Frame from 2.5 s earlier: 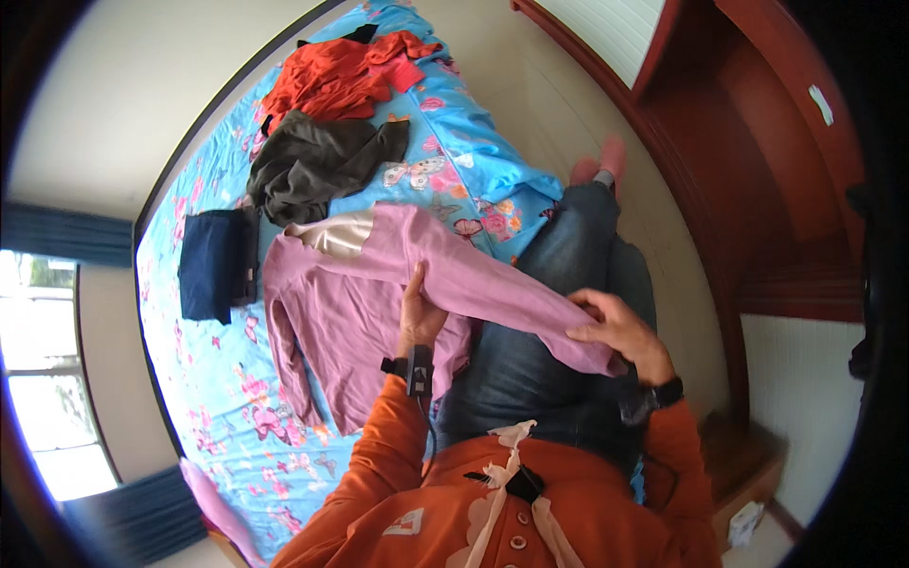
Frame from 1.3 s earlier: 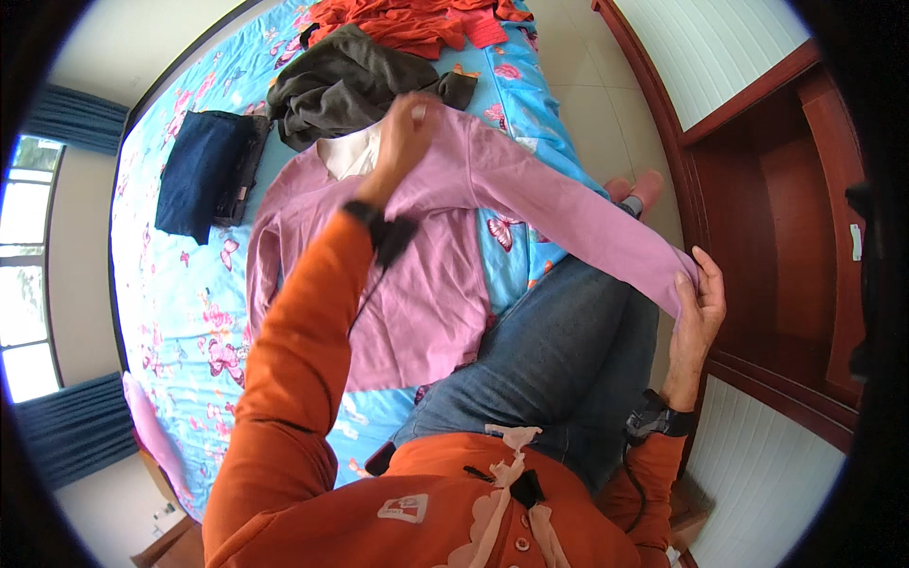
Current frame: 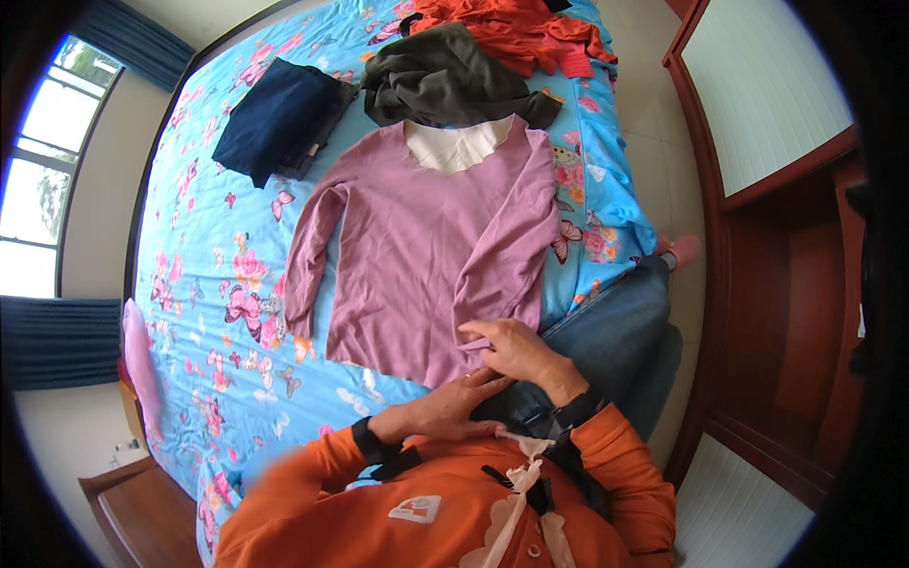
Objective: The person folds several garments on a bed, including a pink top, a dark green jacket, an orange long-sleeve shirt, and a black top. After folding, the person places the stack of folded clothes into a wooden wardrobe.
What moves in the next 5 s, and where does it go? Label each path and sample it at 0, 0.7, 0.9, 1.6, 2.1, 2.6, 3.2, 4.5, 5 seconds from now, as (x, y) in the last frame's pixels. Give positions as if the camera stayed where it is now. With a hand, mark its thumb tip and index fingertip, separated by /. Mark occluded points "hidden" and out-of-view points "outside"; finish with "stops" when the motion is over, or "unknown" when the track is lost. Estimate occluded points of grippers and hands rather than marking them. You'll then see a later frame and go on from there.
pink long-sleeve top: (426, 248) (435, 246) (434, 242) (433, 251) (442, 253) (449, 250) (443, 255) (487, 244) (487, 241)
left hand: (499, 424)/(512, 384) (487, 361)/(498, 341) (477, 358)/(486, 352) (281, 293)/(282, 293) (388, 358)/(383, 342) (366, 234)/(367, 237) (354, 335)/(334, 328) (499, 199)/(481, 162) (486, 170)/(473, 158)
right hand: (487, 344)/(467, 324) (561, 221)/(564, 230) (571, 237)/(587, 224) (496, 316)/(494, 305) (504, 309)/(503, 300) (505, 310)/(503, 302) (487, 342)/(480, 329) (472, 320)/(472, 283) (465, 321)/(470, 280)

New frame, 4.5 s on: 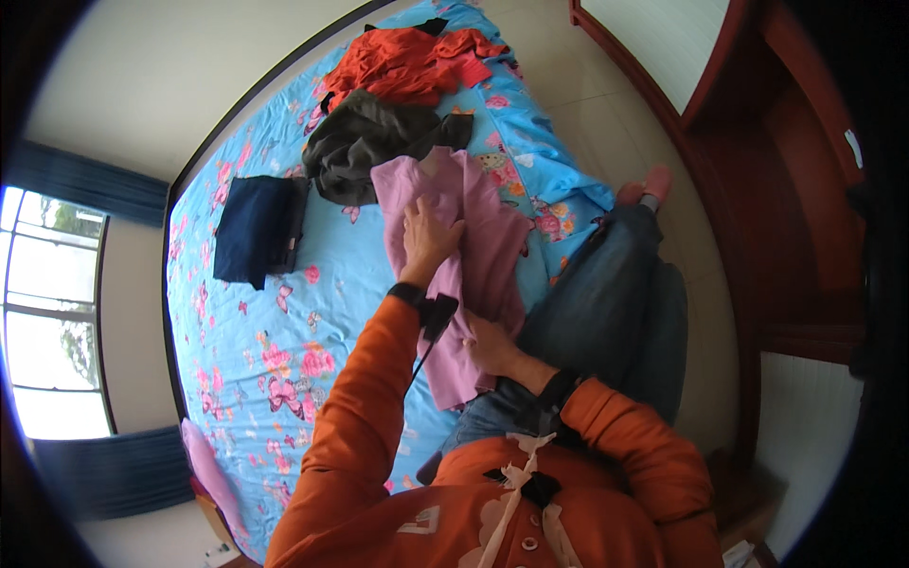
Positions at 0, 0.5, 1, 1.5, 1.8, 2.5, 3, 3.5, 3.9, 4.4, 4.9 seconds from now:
pink long-sleeve top: (457, 267) (454, 265) (461, 266) (464, 266) (406, 227) (371, 205) (450, 278) (440, 267) (451, 269) (461, 271) (359, 294)
left hand: (453, 224)/(425, 199) (428, 205)/(414, 199) (430, 253)/(405, 239) (426, 259)/(439, 265) (324, 227)/(347, 220) (279, 260)/(301, 238) (415, 323)/(385, 299) (510, 239)/(482, 208) (502, 236)/(482, 206) (437, 317)/(430, 310) (337, 329)/(342, 316)
right hand: (467, 338)/(456, 306) (460, 341)/(452, 304) (471, 326)/(498, 296) (489, 262)/(491, 262) (482, 217)/(475, 207) (474, 182)/(470, 176) (544, 291)/(543, 279) (513, 292)/(506, 273) (521, 288)/(526, 273) (525, 275)/(533, 271) (547, 262)/(549, 264)

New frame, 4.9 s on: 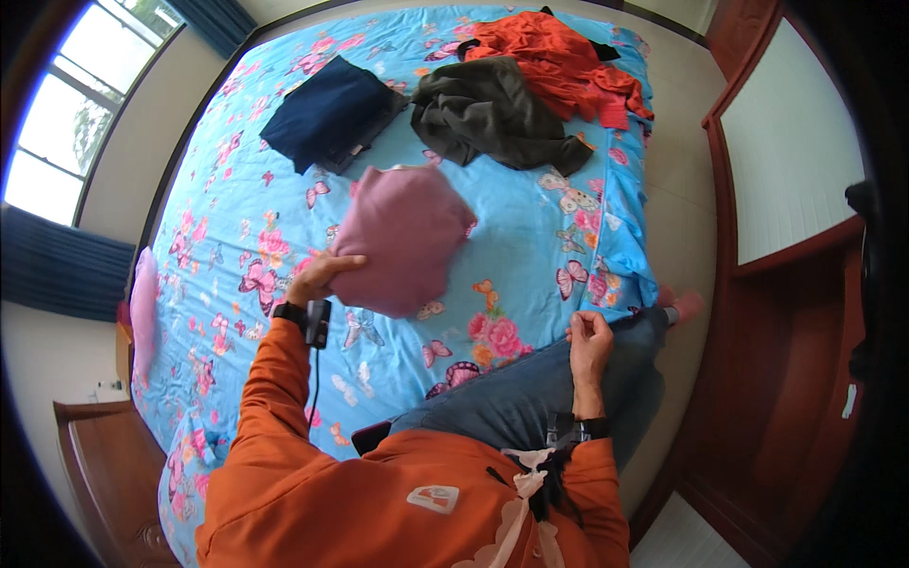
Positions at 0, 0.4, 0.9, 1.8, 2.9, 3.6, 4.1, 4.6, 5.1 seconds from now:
pink long-sleeve top: (401, 239) (351, 258) (345, 264) (344, 271) stops
dark green V-neck sweater: (490, 115) (490, 115) (490, 115) (507, 208) (528, 343) (585, 173) (620, 190) (546, 258) (548, 264)
left hand: (361, 259)/(367, 246) (301, 287)/(306, 294) (338, 329)/(334, 308) (536, 373)/(532, 368) (553, 261)/(564, 243) (450, 10)/(447, 2) (382, 149)/(391, 144) (416, 320)/(432, 303) (432, 345)/(442, 332)
right hand: (575, 315)/(575, 317) (579, 314)/(578, 317) (578, 317)/(577, 318) (585, 298)/(574, 301) (603, 358)/(626, 338) (808, 220)/(809, 204) (725, 387)/(720, 361) (585, 426)/(590, 402) (571, 431)/(561, 408)

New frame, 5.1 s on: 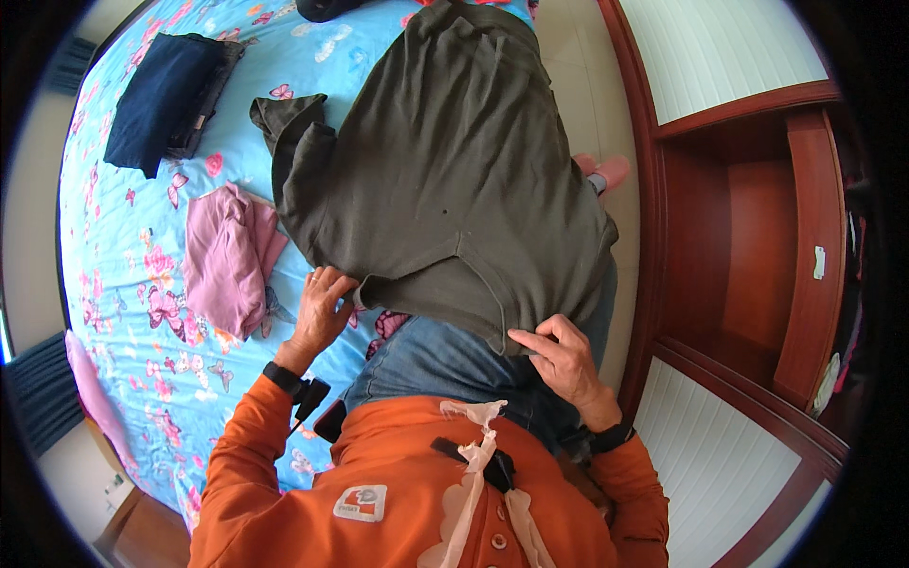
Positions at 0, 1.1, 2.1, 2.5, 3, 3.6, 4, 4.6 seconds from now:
dark green V-neck sweater: (447, 170) (431, 175) (426, 178) (450, 161) (831, 236) (713, 362) (757, 425) (763, 395)
left hand: (350, 301)/(354, 284) (456, 241)/(462, 250) (455, 245)/(463, 247) (334, 284)/(341, 248) unknown
right hand: (534, 348)/(516, 329) (486, 238)/(485, 226) (501, 227)/(499, 215) (536, 315)/(525, 282) unknown

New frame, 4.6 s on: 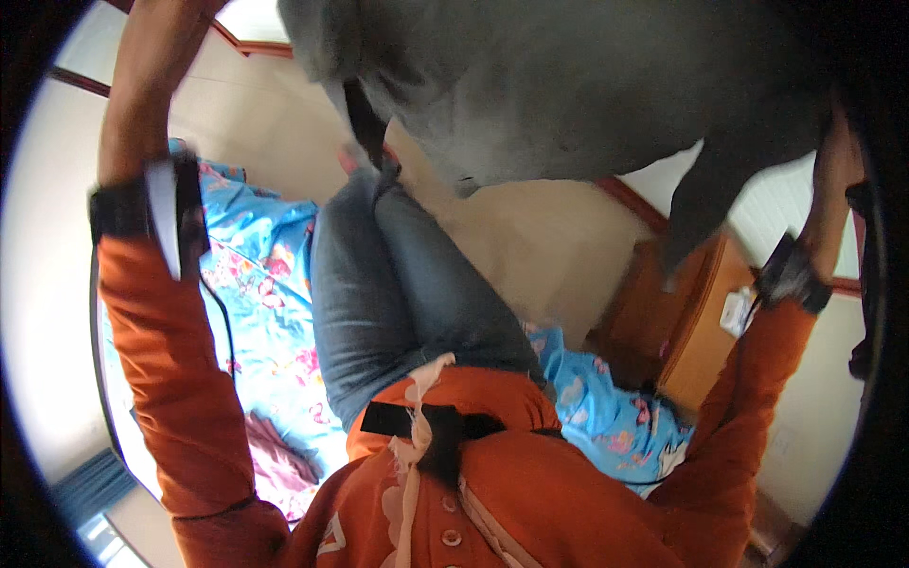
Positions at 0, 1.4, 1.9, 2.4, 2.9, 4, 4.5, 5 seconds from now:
dark green V-neck sweater: (554, 85) (269, 72) (176, 82) (184, 153) (145, 35) (163, 65) (201, 78) (213, 100)
left hand: outside (71, 117)/(79, 108) (129, 78)/(135, 59) unknown
right hand: (781, 82)/(772, 60) outside unknown

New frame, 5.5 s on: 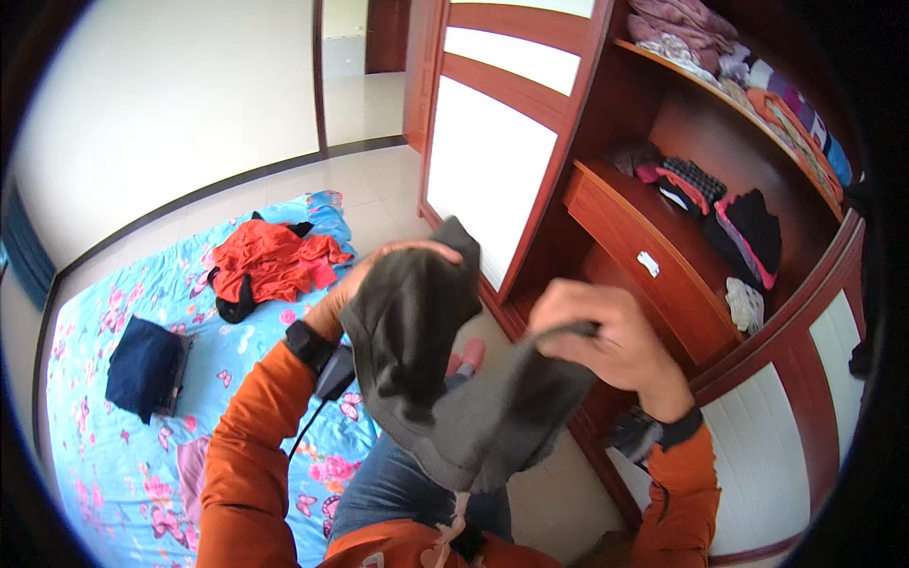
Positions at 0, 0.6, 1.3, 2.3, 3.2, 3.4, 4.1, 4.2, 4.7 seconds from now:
dark green V-neck sweater: (447, 383) (471, 399) (391, 322) (355, 431) (397, 266) (379, 276) (249, 230) (254, 304) (304, 426)
left hand: (429, 283)/(452, 261) (458, 333)/(476, 322) (356, 256)/(414, 269) (259, 401)/(286, 419) (272, 229)/(282, 206) (300, 274)/(298, 217) (162, 217)/(160, 201) (174, 336)/(191, 318) (322, 538)/(328, 516)
right hand: (538, 352)/(533, 340) (482, 332)/(496, 319) (445, 409)/(449, 392) (441, 480)/(433, 469) unknown

